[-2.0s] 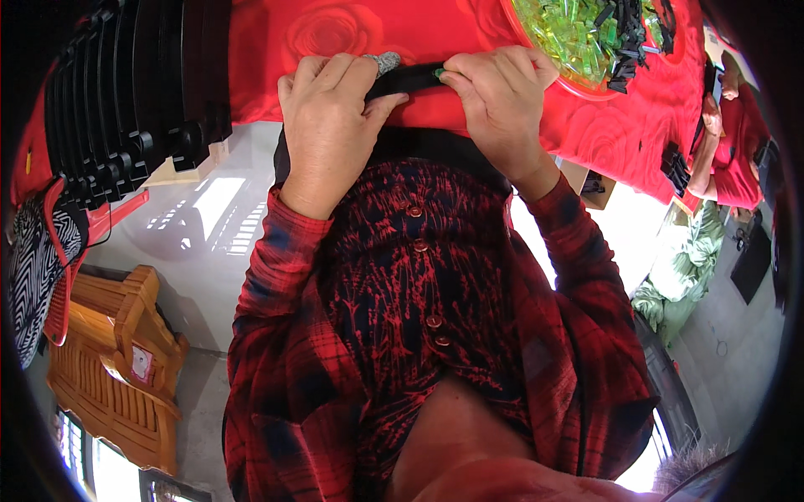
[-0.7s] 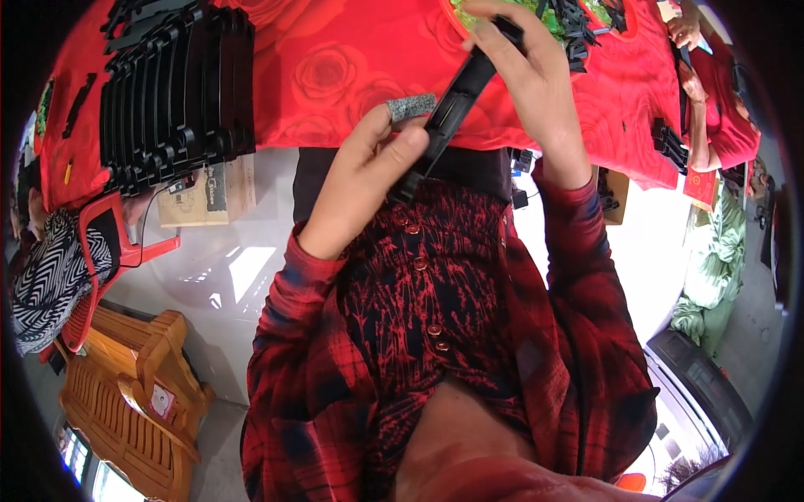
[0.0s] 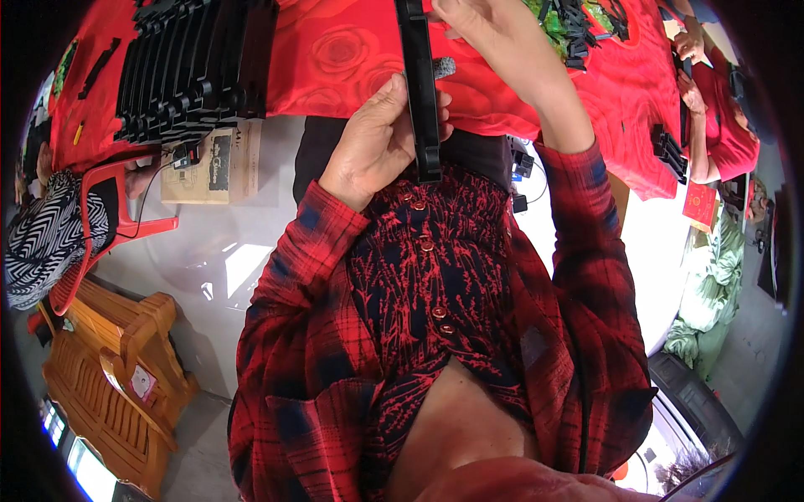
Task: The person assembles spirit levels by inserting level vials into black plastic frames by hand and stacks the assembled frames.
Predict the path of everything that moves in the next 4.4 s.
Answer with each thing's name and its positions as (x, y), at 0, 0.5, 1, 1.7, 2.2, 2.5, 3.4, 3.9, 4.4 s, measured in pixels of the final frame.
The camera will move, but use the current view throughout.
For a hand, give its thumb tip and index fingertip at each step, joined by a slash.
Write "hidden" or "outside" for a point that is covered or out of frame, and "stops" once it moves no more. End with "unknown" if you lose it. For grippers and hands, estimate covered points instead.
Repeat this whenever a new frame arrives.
black plastic level frame with vials: (420, 78) (410, 67) (411, 73) (412, 79) (406, 87) (429, 103) (414, 48) (432, 52) (430, 64)
left hand: (390, 74)/(427, 82) (386, 69)/(416, 63) (391, 75)/(421, 66) (390, 80)/(416, 73) (388, 77)/(417, 76) (422, 79)/(450, 100) (367, 31)/(427, 28) (396, 39)/(439, 38) (402, 42)/(448, 49)
right hand: (441, 0)/outside (444, 80)/(435, 43) (432, 94)/(418, 56) (430, 98)/(427, 76) (462, 73)/(459, 32) (503, 74)/(497, 27) (455, 141)/(477, 117) (457, 82)/(446, 20) (493, 79)/(486, 48)

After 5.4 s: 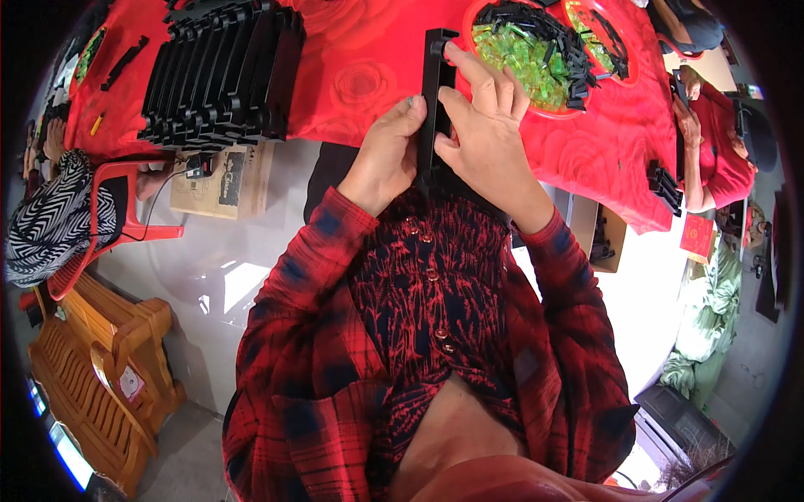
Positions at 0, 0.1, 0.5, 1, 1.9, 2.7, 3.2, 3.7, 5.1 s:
black plastic level frame with vials: (433, 110) (433, 108) (442, 107) (465, 135) (428, 81) (437, 95) (437, 68) (444, 49) (404, 19)
left hand: (415, 96)/(442, 101) (415, 94)/(439, 98) (420, 95)/(436, 95) (429, 125)/(440, 91) (404, 92)/(427, 80) (415, 104)/(421, 96) (421, 89)/(430, 89) (427, 57)/(427, 56) (377, 32)/(392, 33)
right hand: (444, 133)/(446, 104) (443, 132)/(446, 104) (447, 121)/(458, 95) (464, 121)/(449, 113) (457, 96)/(460, 62) (435, 118)/(444, 87) (432, 95)/(443, 63) (442, 63)/(450, 38) (429, 8)/outside

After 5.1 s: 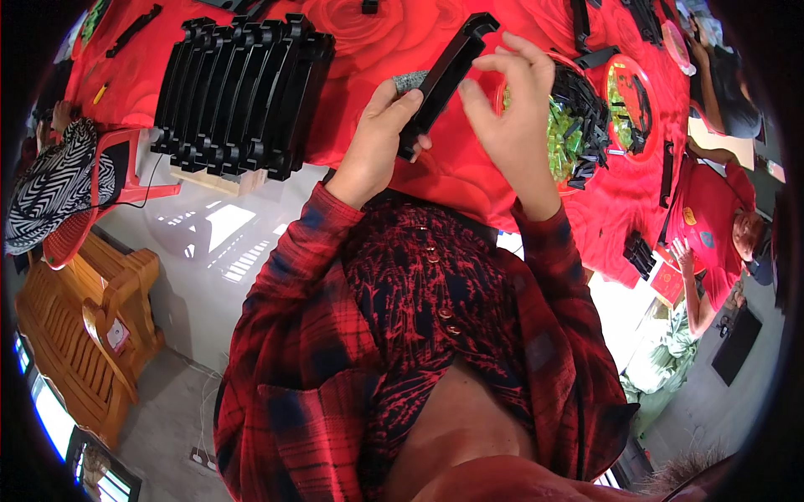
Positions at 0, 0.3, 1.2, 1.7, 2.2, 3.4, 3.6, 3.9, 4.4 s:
black plastic level frame with vials: (443, 80) (437, 75) (320, 42) (109, 183) (156, 110) (200, 87) (187, 84) (134, 124) (348, 109)
left hand: (412, 92)/(427, 90) (414, 95)/(416, 83) (342, 115)/(283, 43) (118, 208)/(104, 189) (161, 146)/(161, 133) (187, 118)/(187, 101) (176, 122)/(174, 105) (131, 170)/(127, 153) (282, 177)/(283, 134)
right hand: (472, 82)/(490, 55) (431, 101)/(451, 62) (375, 66)/(326, 4) (461, 54)/(446, 38) (467, 101)/(455, 94) (450, 108)/(437, 99) (449, 110)/(436, 100) (443, 107)/(428, 96) (417, 44)/(391, 38)

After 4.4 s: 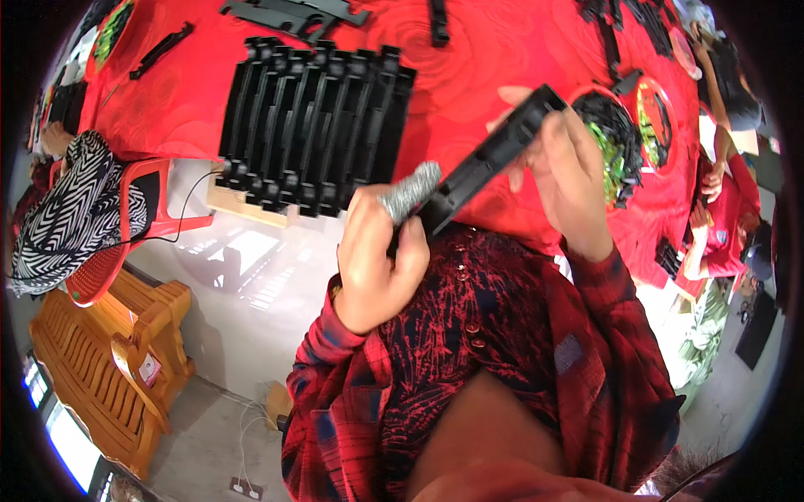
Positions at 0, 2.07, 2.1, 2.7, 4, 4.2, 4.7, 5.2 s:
black plastic level frame with vials: (484, 163) (482, 161) (481, 161) (469, 168) (213, 112) (221, 113) (222, 104) (222, 104)
left hand: (402, 223)/(410, 181) (468, 200)/(451, 178) (465, 200)/(448, 178) (466, 212)/(443, 180) (217, 160)/(197, 150) (224, 158)/(201, 140) (218, 165)/(199, 148) (191, 191)/(166, 172)
right hand: (554, 114)/(509, 93) (478, 183)/(494, 157) (476, 183)/(491, 157) (469, 185)/(481, 156) (479, 126)/(463, 104) (487, 129)/(471, 109) (480, 149)/(471, 131) (470, 162)/(462, 147)

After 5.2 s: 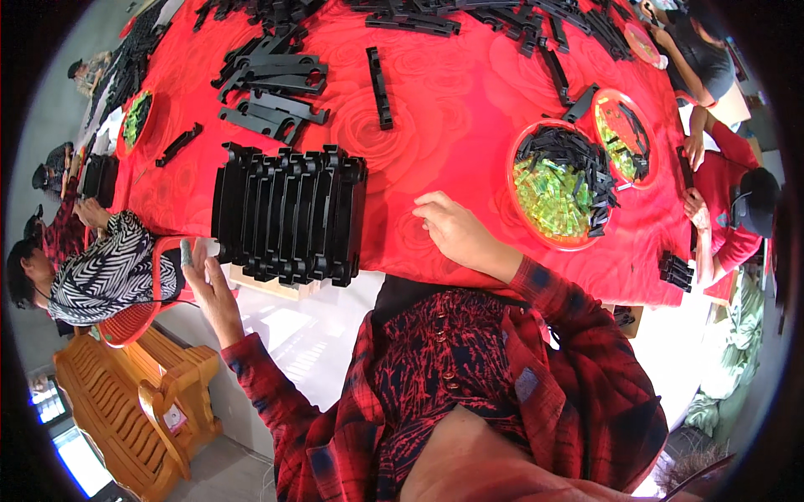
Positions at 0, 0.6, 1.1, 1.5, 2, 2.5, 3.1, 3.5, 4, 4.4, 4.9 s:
pair of black plastic level frames: (412, 24) (412, 24) (412, 24) (412, 24) (438, 36) (440, 50) stops
notched black plastic level frame: hidden hidden hidden hidden hidden (414, 3) (452, 29) (471, 44) stops
notched black plastic level frame: hidden hidden hidden hidden hidden hidden outside outside (473, 33) (488, 48) (488, 48)
left hand: (205, 260)/(186, 245) (464, 179)/(453, 150) (449, 85)/(430, 72) (432, 60)/(410, 47) (434, 51)/(413, 42) (426, 50)/(406, 42) (424, 51)/(406, 45) stops
right hand: (428, 225)/(418, 213) (491, 255)/(489, 247) (464, 62)/(466, 48) (438, 41)/(446, 25) (464, 53)/(471, 36) (435, 15)/(443, 8) (469, 47)/(476, 36) (497, 10)/outside (489, 51)/(500, 41) (488, 25)/(504, 9) (486, 43)/(503, 41)

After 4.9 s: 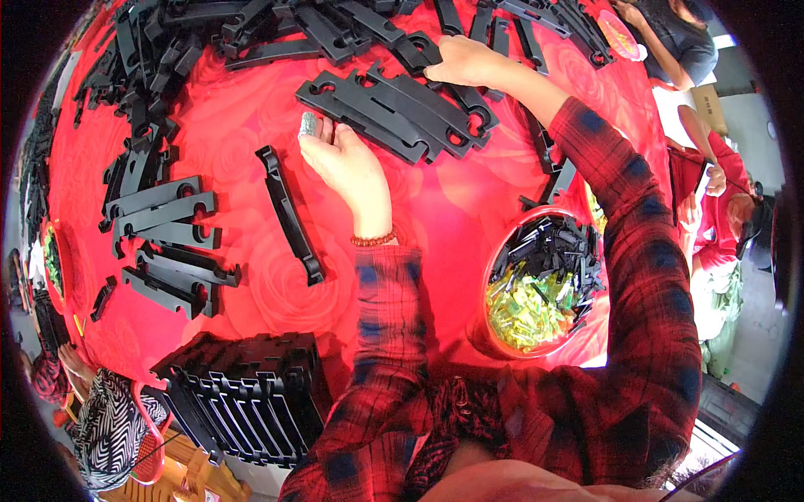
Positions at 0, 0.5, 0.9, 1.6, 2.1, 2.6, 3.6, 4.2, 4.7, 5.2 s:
narrow black plastic level frame: (289, 215) (289, 215) (289, 215) (289, 215) (289, 215) (296, 217) (252, 226) stops
pair of black plastic level frames: (364, 118) (376, 155) (363, 235) (363, 274) (363, 262) stops
notched black plastic level frame: (418, 113) (432, 178) (404, 265) (400, 301) (407, 297) stops
notched black plastic level frame: (443, 107) (467, 165) (444, 246) (438, 282) (445, 279) (445, 279) (445, 279) (449, 276) (472, 374) (460, 395)
notched black plastic level frame: (412, 53) (422, 96) (410, 163) (405, 205) (407, 205) (420, 219) stops
left hand: (340, 126)/(318, 118) (347, 145)/(327, 123) (331, 203)/(314, 175) (329, 240)/(304, 219) (336, 241)/(306, 221) (344, 248)/(310, 230) (333, 258)/(311, 245) (357, 309)/(327, 296) (433, 387)/(432, 364) (438, 403)/(464, 386)
right hand: (429, 76)/(451, 63) (436, 144)/(460, 119) (419, 219)/(438, 190) (424, 260)/(443, 254) (415, 216)/(426, 205) (293, 156)/(270, 151) (503, 346)/(497, 334) (444, 338)/(444, 324) (479, 406)/(479, 399) (462, 436)/(459, 436)

